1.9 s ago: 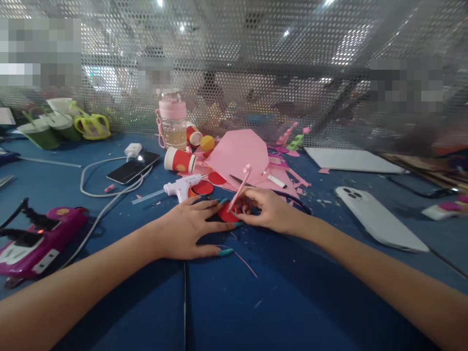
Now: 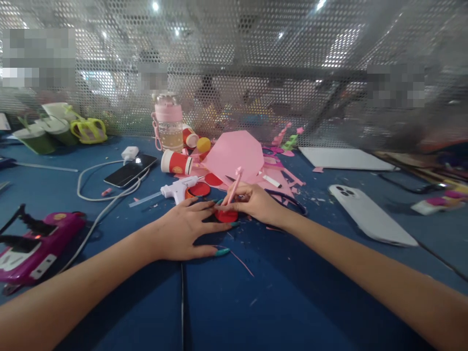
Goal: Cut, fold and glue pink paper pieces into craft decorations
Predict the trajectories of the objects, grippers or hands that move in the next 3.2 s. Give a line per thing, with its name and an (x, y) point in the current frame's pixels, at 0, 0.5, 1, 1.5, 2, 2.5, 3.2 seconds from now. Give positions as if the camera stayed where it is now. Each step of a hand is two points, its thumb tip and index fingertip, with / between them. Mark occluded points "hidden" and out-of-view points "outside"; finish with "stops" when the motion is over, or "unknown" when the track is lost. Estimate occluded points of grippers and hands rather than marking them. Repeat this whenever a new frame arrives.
right hand: (221, 208)/(223, 208) (220, 206)/(225, 207) (220, 207)/(225, 208) (218, 207)/(224, 207) (222, 200)/(224, 201) (234, 194)/(229, 194) (225, 198)/(221, 201)

